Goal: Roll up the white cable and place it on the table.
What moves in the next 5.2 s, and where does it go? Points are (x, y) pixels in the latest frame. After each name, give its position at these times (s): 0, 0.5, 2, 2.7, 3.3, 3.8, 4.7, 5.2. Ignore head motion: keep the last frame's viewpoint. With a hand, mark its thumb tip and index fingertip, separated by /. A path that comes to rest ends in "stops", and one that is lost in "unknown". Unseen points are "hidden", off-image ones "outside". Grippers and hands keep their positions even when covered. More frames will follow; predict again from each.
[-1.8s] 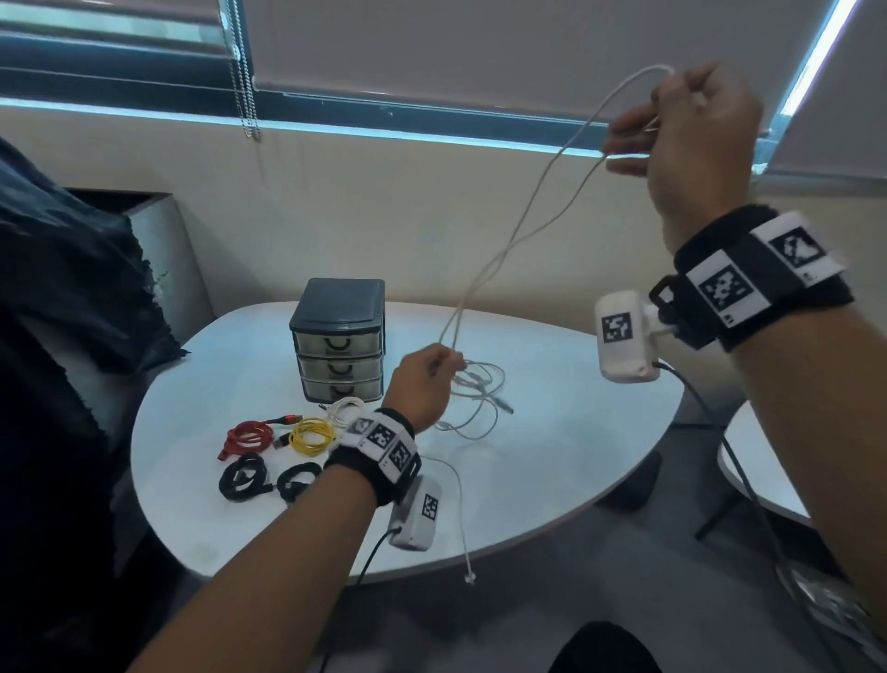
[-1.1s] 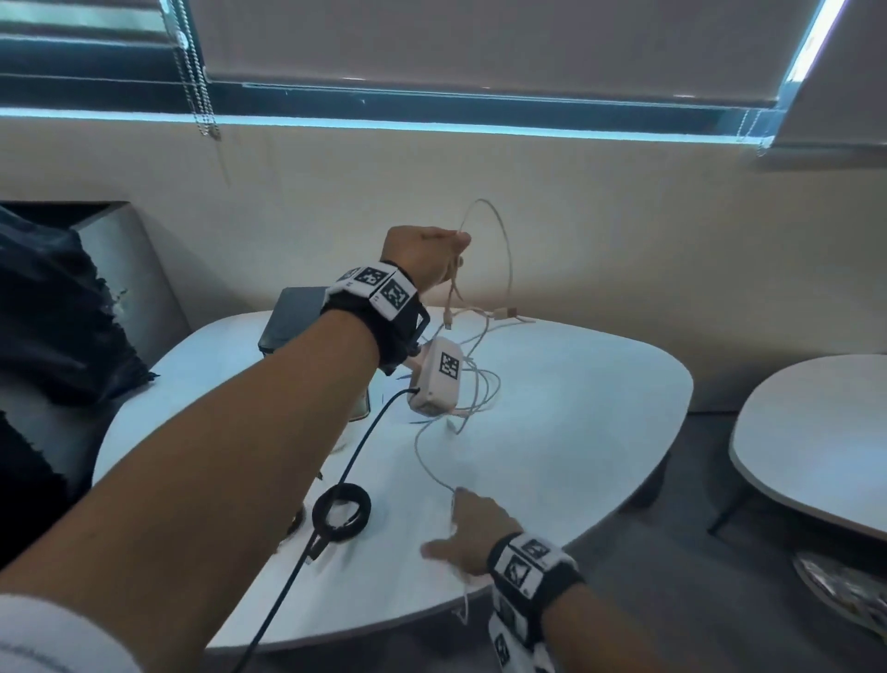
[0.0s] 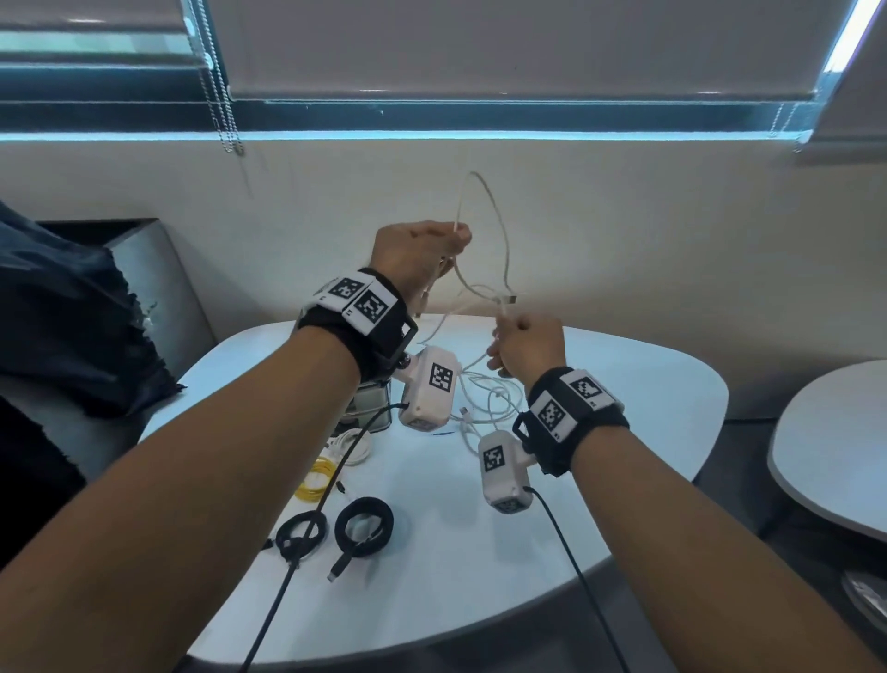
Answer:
cream-white cable: (480, 250) (458, 256) (494, 536) (429, 538) (394, 583) (471, 564) (389, 608) (397, 608)
left hand: (468, 239)/(465, 238) (473, 218)/(466, 220) (330, 445)/(337, 494) (334, 429)/(358, 463) (345, 429)/(387, 423) (416, 606)/outside (346, 482)/(382, 481) (326, 493)/(359, 498)
right hand: (504, 319)/(494, 342) (515, 354)/(537, 346) (484, 452)/(476, 456) (447, 546)/(429, 560) (402, 634)/(382, 609) (533, 456)/(528, 454) (407, 645)/(384, 660) (424, 635)/outside

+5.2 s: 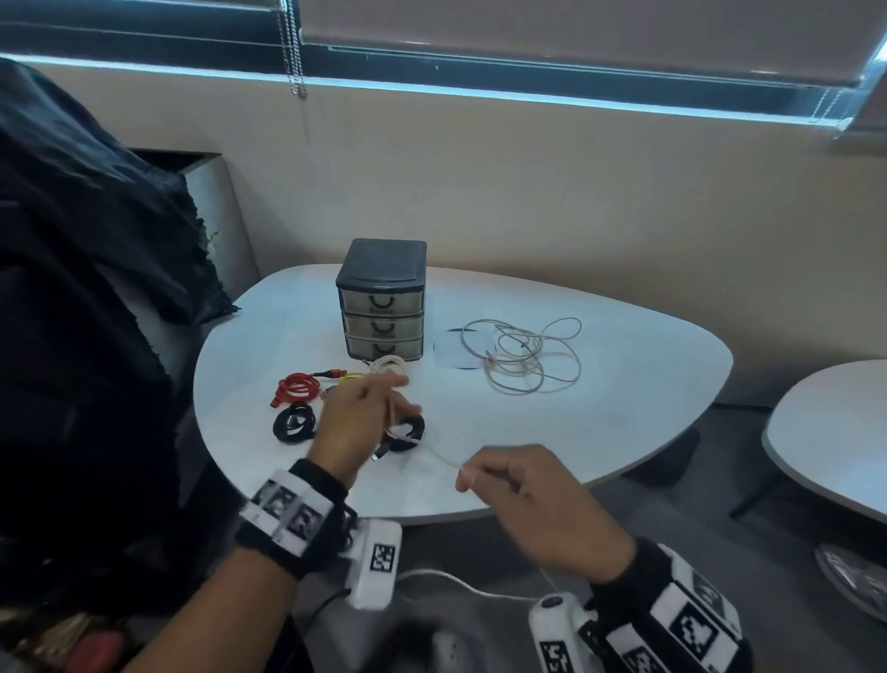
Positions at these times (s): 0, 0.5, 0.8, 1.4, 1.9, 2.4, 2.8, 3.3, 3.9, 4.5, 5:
cream-white cable: (441, 458) (471, 430) (411, 442) (446, 438) (452, 443) (454, 433) (381, 440) (430, 434) (414, 466) (442, 444) (441, 451)
left hand: (385, 376)/(410, 385) (450, 419)/(481, 467) (391, 363)/(424, 378) (426, 404)/(468, 437) (432, 396)/(437, 447) (431, 393)/(434, 429) (353, 363)/(382, 384) (405, 403)/(414, 449) (415, 428)/(430, 467) (420, 398)/(423, 442) (428, 409)/(426, 446)
right hand: (466, 467)/(461, 494) (507, 403)/(499, 410) (423, 509)/(414, 526) (477, 415)/(453, 411) (471, 406)/(446, 410) (470, 405)/(452, 430) (414, 536)/(406, 542) (465, 440)/(453, 455) (436, 460)/(435, 485) (475, 409)/(456, 441) (463, 413)/(453, 440)

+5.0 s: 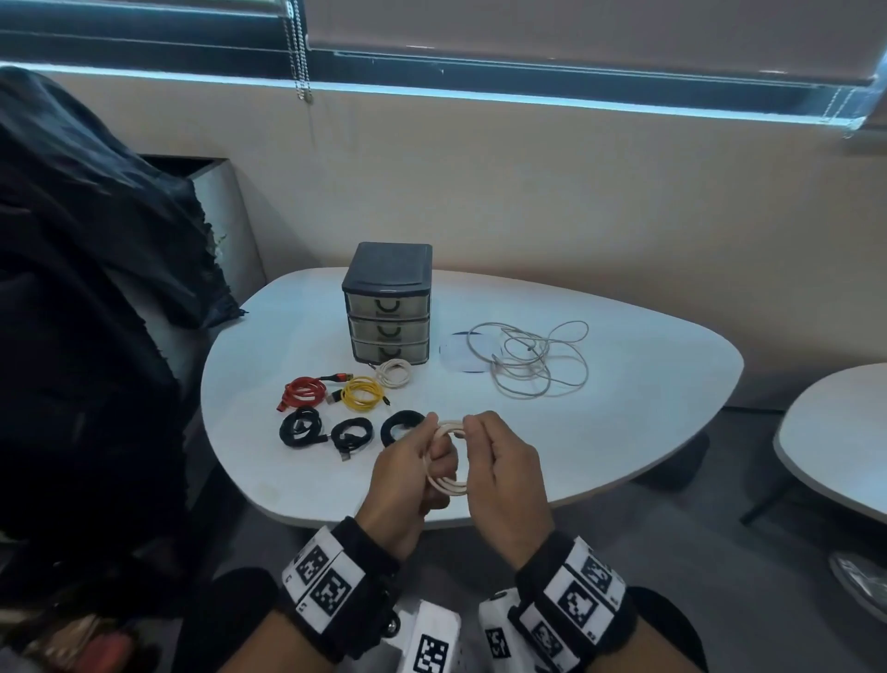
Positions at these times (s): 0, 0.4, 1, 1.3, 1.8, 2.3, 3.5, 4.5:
cream-white cable: (448, 458) (429, 475) (429, 463) (421, 456) (458, 459) (466, 461) (441, 465) (449, 448)
left hand: (434, 415)/(433, 453) (423, 419)/(412, 472) (413, 405)/(451, 425) (401, 393)/(438, 417) (443, 402)/(443, 458) (444, 406)/(442, 462) (429, 422)/(427, 467) (423, 407)/(425, 458)
right hand: (470, 419)/(460, 446) (467, 471)/(463, 480) (453, 427)/(447, 430) (447, 441)/(428, 452) (461, 443)/(453, 461) (466, 460)/(492, 462) (466, 462)/(468, 474) (476, 428)/(474, 428)

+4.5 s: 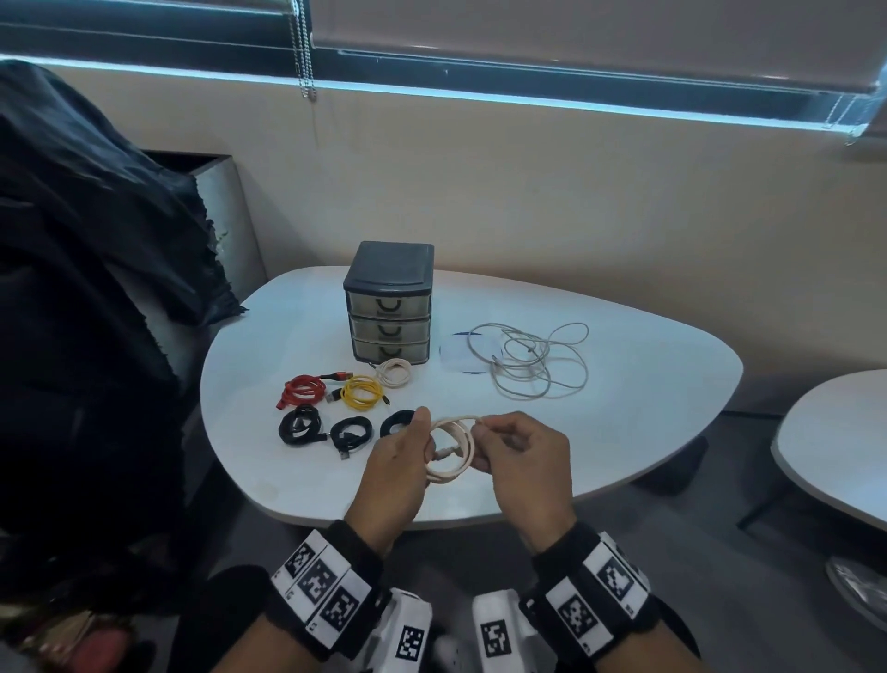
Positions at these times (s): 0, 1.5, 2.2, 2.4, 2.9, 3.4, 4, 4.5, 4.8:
cream-white cable: (449, 448) (452, 457) (437, 420) (451, 390) (404, 394) stops
thick white cable: (518, 361) (518, 361) (518, 361) (518, 361) (518, 361) (508, 389) (511, 392) (515, 398) (515, 402)
thin white cable: (560, 358) (560, 358) (560, 358) (560, 358) (560, 358) (560, 358) (555, 396) (588, 377) (595, 414)
left hand: (423, 407)/(424, 458) (453, 442)/(464, 455) (441, 438)/(431, 431) (415, 442)/(405, 431) (423, 465)/(422, 462) (489, 451)/(492, 434) (459, 474)/(438, 517) (425, 449)/(423, 486) (423, 450)/(428, 476)
right hand: (476, 428)/(474, 429) (471, 454)/(457, 471) (458, 425)/(457, 419) (469, 394)/(475, 397) (493, 389)/(499, 381) (488, 445)/(480, 443) (571, 380)/(573, 391) (643, 304)/(631, 310) (603, 371)/(603, 386)

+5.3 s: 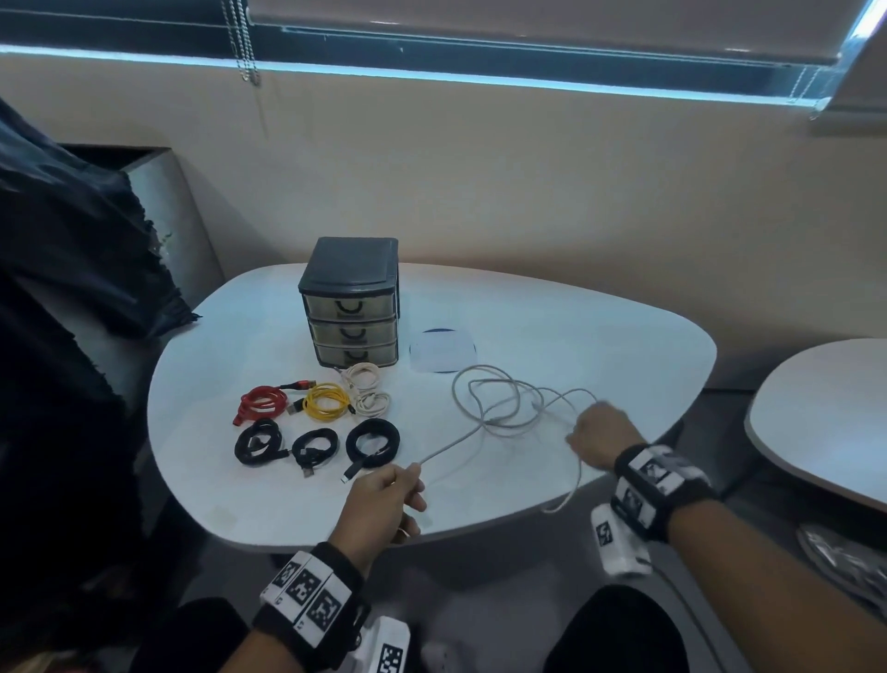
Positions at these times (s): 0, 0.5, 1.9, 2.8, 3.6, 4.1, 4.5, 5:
thick white cable: (492, 404) (485, 401) (452, 460) (448, 493) (499, 456) (419, 502) (470, 514) (427, 549)
thin white cable: (568, 423) (555, 256) (544, 433) stops
left hand: (415, 464)/(420, 493) (399, 467)/(410, 502) (387, 348)/(415, 344) (444, 391)/(459, 430) (441, 441)/(461, 503) (379, 393)/(404, 401) (438, 509)/(400, 541) (412, 502)/(376, 546)
right hand: (576, 438)/(584, 445) (604, 235)/(597, 245) (447, 513)/(439, 529) (453, 429)/(439, 362) (506, 398)/(506, 405) (412, 542)/(404, 548) (468, 497)/(468, 506) (473, 455)/(463, 451)

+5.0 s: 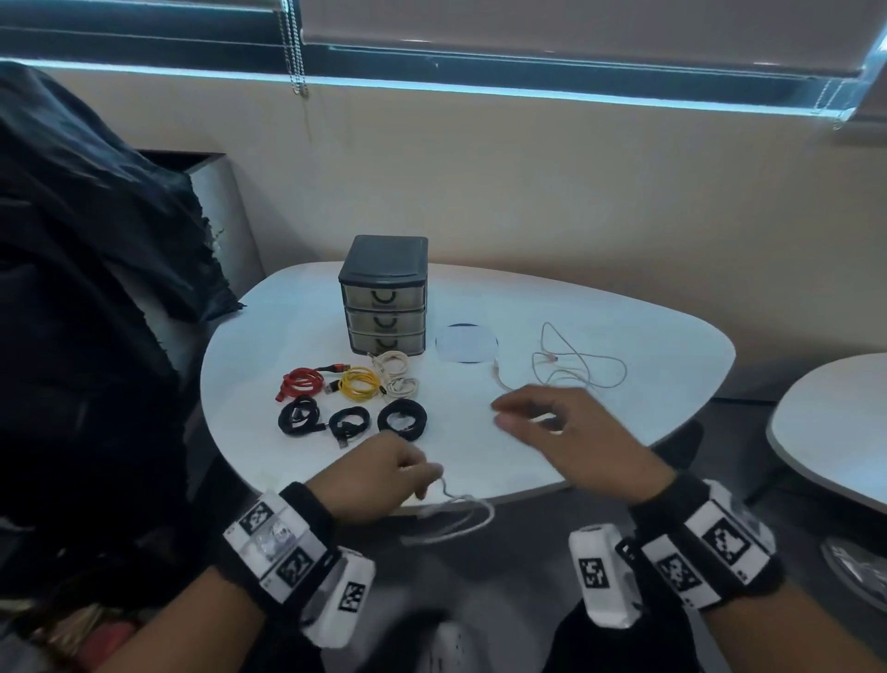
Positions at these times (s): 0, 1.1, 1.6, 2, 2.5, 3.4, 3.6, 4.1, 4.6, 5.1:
thick white cable: (450, 513) (474, 420) (443, 412) (460, 461) (444, 496) (429, 479) (452, 453) (456, 456) (466, 452) (458, 445)
left hand: (440, 464)/(408, 498) (449, 371)/(459, 411) (408, 346)/(448, 353) (444, 453)/(451, 494) (443, 461)/(420, 501) (438, 398)/(453, 423) (452, 408)/(475, 466) (453, 410)/(456, 435) (466, 404)/(458, 428) (448, 396)/(455, 418)
right hand: (498, 417)/(489, 414) (504, 430)/(491, 451) (463, 480)/(441, 480) (491, 446)/(482, 464) (517, 422)/(509, 418) (443, 500)/(438, 514) (483, 425)/(468, 440) (481, 418)/(468, 425) (493, 408)/(481, 405) (479, 425)/(463, 426)

